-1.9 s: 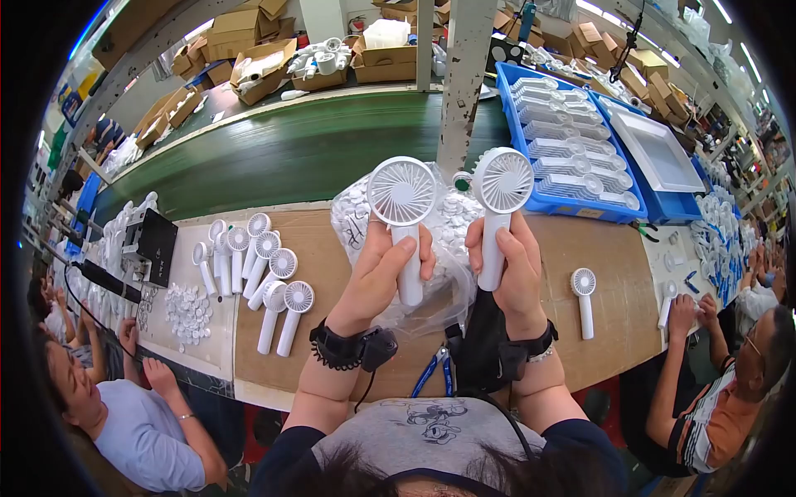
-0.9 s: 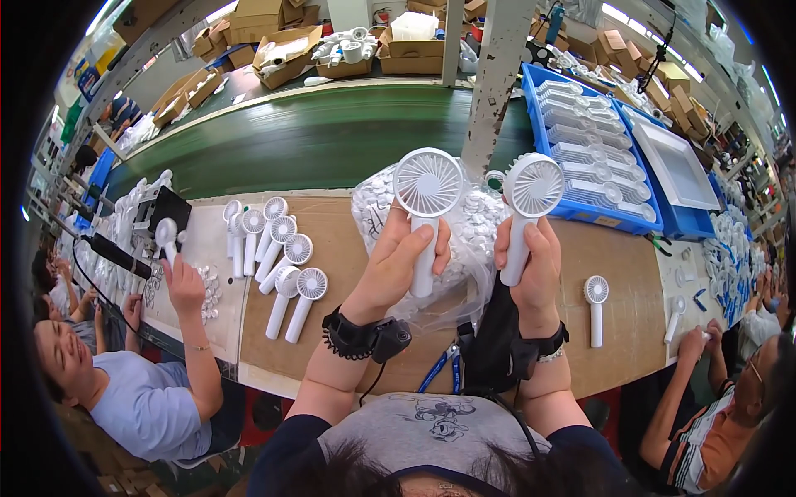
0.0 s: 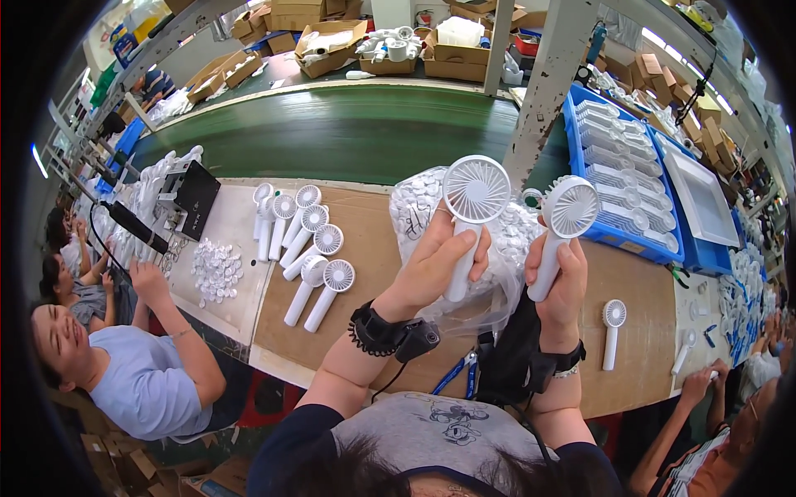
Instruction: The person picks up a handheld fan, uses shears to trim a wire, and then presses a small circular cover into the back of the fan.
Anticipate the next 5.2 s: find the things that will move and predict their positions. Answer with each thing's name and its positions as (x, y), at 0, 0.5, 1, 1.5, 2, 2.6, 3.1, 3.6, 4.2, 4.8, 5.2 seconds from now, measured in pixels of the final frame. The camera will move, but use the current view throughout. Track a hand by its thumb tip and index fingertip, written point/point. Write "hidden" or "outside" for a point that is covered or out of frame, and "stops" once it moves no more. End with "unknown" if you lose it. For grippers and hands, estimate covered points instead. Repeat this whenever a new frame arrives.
white handheld fan: (469, 227) (470, 226) (471, 227) (478, 231) (483, 239) (479, 233) (480, 233) (481, 233) (479, 226) (475, 221) (491, 237)
white handheld fan: (558, 239) (556, 238) (556, 238) (555, 237) (557, 241) (559, 238) (557, 236) (556, 236) (555, 234) (552, 230) (539, 237)
right hand: (566, 243)/(540, 218) (563, 243)/(537, 218) (563, 243)/(537, 220) (561, 244)/(535, 219) (563, 248)/(536, 222) (564, 244)/(542, 232) (564, 242)/(536, 216) (562, 242)/(536, 216) (560, 240)/(536, 226) (553, 241)/(536, 218) (528, 254)/(523, 218)

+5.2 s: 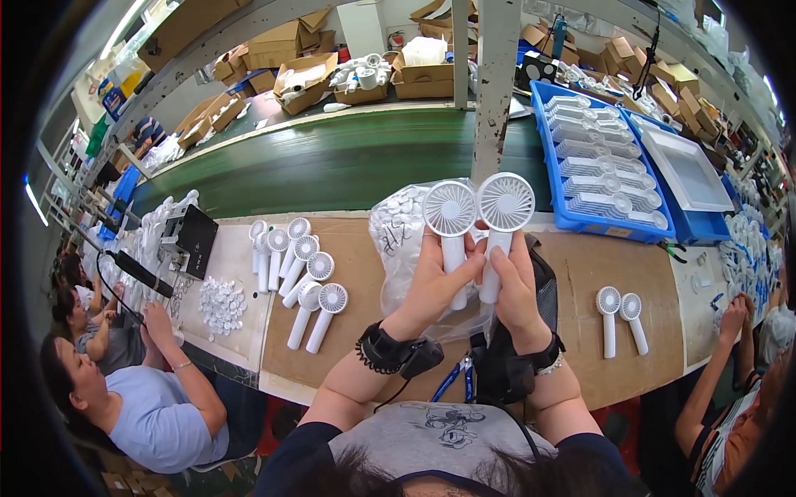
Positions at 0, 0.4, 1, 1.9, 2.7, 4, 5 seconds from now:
white handheld fan: (453, 241) (441, 252) (346, 268) (266, 301) (252, 317) stops
white handheld fan: (500, 235) (475, 259) (374, 264) (279, 302) (267, 320) stops
white handheld fan: (608, 318) (608, 318) (608, 318) (608, 318) (608, 318) (396, 297) (414, 300)
white handheld fan: (634, 323) (634, 323) (634, 323) (634, 323) (634, 323) (463, 295) (494, 299)
left hand: (481, 261)/(460, 218) (481, 277)/(442, 224) (382, 294)/(339, 249) (274, 317)/(257, 301) (296, 320)/(305, 316) (394, 299)/(412, 289) (418, 311)/(417, 281)
right hand: (496, 252)/(489, 220) (463, 279)/(481, 220) (466, 308)/(460, 259) (571, 317)/(565, 319) (613, 328)/(627, 320) (464, 318)/(464, 285) (497, 307)/(495, 280)

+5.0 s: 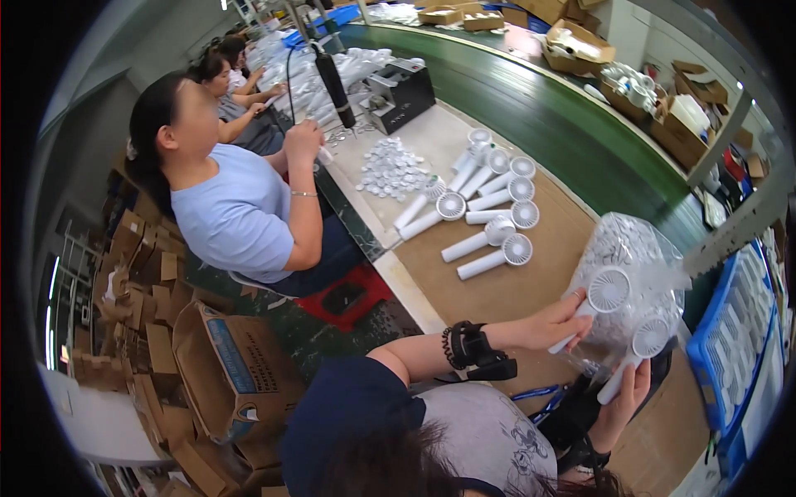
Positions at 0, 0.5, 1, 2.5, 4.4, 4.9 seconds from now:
white handheld fan: (591, 308) (589, 301) (584, 295) (589, 291) (599, 305) (600, 306)
left hand: (589, 319)/(600, 295) (588, 317)/(601, 301) (585, 307)/(598, 292) (572, 295)/(579, 289) (569, 303)/(582, 299) (569, 303)/(584, 298)
right hand: (626, 365)/(638, 343) (648, 360)/(642, 343) (643, 362)/(640, 345) (646, 366)/(645, 346) unknown

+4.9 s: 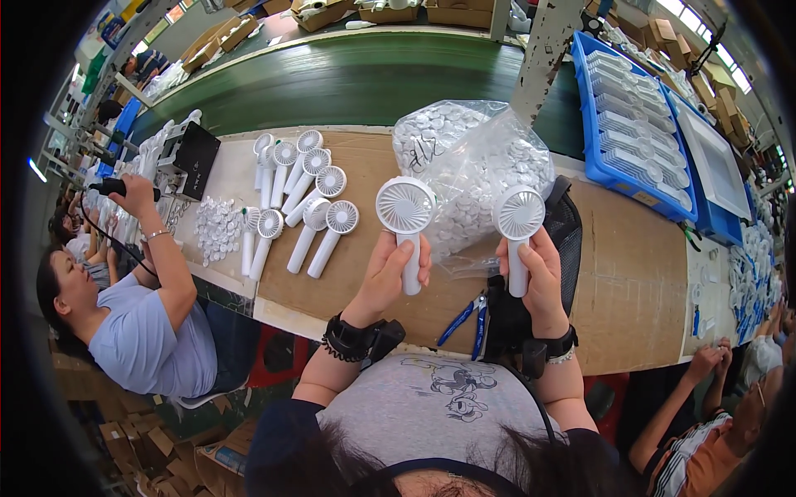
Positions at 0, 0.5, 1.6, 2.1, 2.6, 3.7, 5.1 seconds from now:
white handheld fan: (408, 236) (401, 234) (410, 240) (412, 240) hidden (405, 227) (388, 200)

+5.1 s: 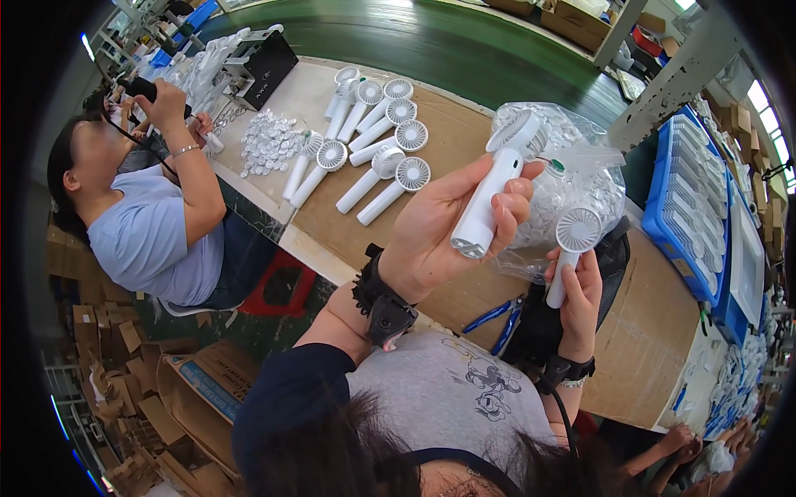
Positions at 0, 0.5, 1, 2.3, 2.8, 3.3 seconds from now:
white handheld fan: (502, 174) (504, 176) (501, 175) (441, 161) (433, 162) (418, 165)
left hand: (484, 155)/(540, 165) (490, 160)/(544, 167) (488, 157)/(543, 171) (443, 134)/(458, 148) (437, 135)/(460, 151) (437, 142)/(449, 153)

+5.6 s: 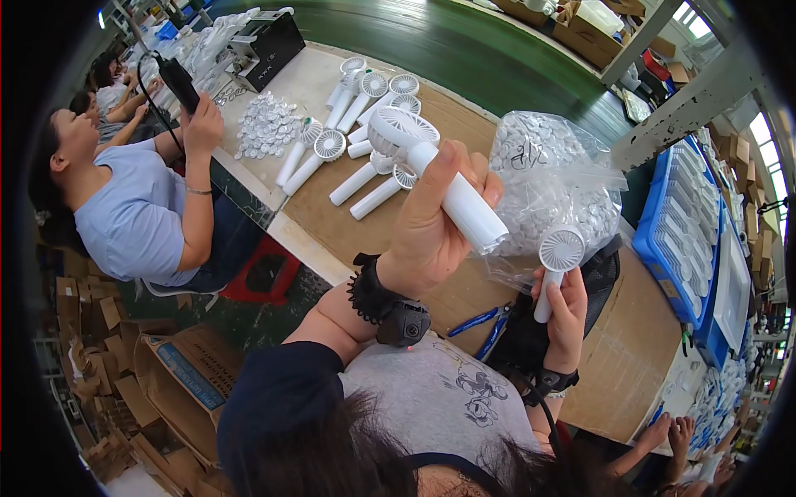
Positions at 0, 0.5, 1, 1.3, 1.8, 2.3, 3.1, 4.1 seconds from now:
white handheld fan: (432, 168) (441, 166) (444, 169) (446, 171) (450, 172) (450, 174) (460, 175) (462, 235)
white handheld fan: (553, 273) (554, 273) (553, 274) (552, 273) (551, 273) hidden hidden (520, 287)
left hand: (441, 140)/(455, 184) (437, 132)/(454, 172) (432, 129)/(458, 172) (429, 128)/(459, 171) (428, 127)/(461, 169) (428, 130)/(461, 172) (457, 149)/(473, 186) (477, 244)/(483, 240)

